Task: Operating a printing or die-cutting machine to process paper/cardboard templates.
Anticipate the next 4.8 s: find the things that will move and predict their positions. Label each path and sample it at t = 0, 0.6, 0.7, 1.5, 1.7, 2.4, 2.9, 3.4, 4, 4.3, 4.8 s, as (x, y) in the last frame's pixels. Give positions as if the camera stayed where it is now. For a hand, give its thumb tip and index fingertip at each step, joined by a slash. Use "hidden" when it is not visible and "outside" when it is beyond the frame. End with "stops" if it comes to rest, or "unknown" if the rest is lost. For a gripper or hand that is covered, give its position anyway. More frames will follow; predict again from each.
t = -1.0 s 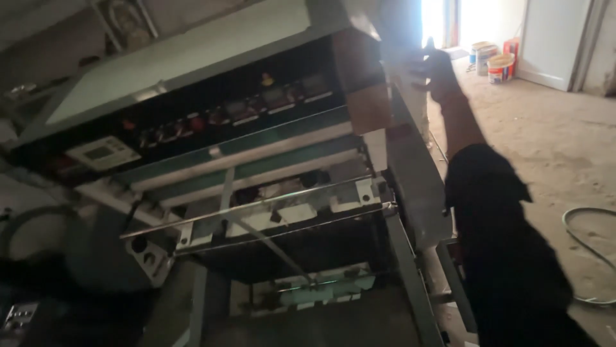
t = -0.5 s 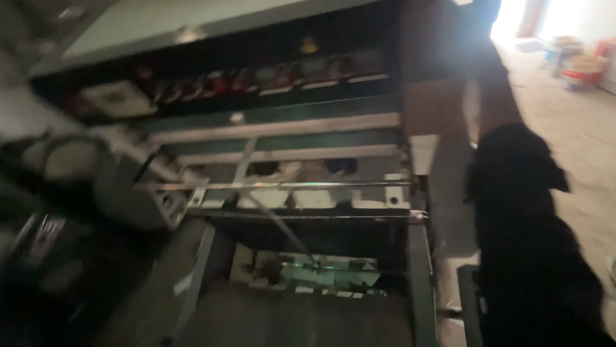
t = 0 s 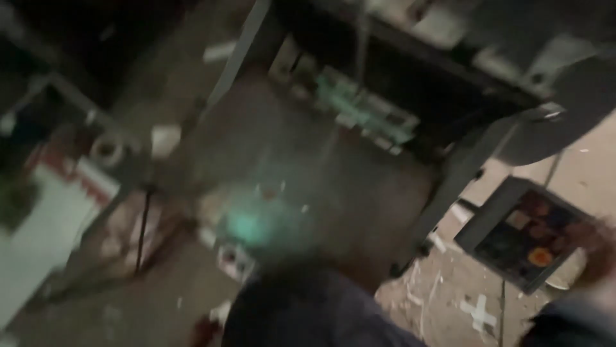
left hand: (227, 318)/(228, 316) (250, 237)/(251, 237) (293, 262)/(299, 254) (301, 274)/(306, 272) (312, 229)/(310, 228) (334, 242)/(334, 241) (337, 228)/(337, 228) (346, 227)/(346, 225) (341, 230)/(340, 229) (337, 232)/(336, 230) (333, 323)/(327, 330)
right hand: (492, 267)/(486, 261) (382, 298)/(383, 292) (343, 294)/(347, 283) outside/(314, 329) outside outside outside outside outside outside outside

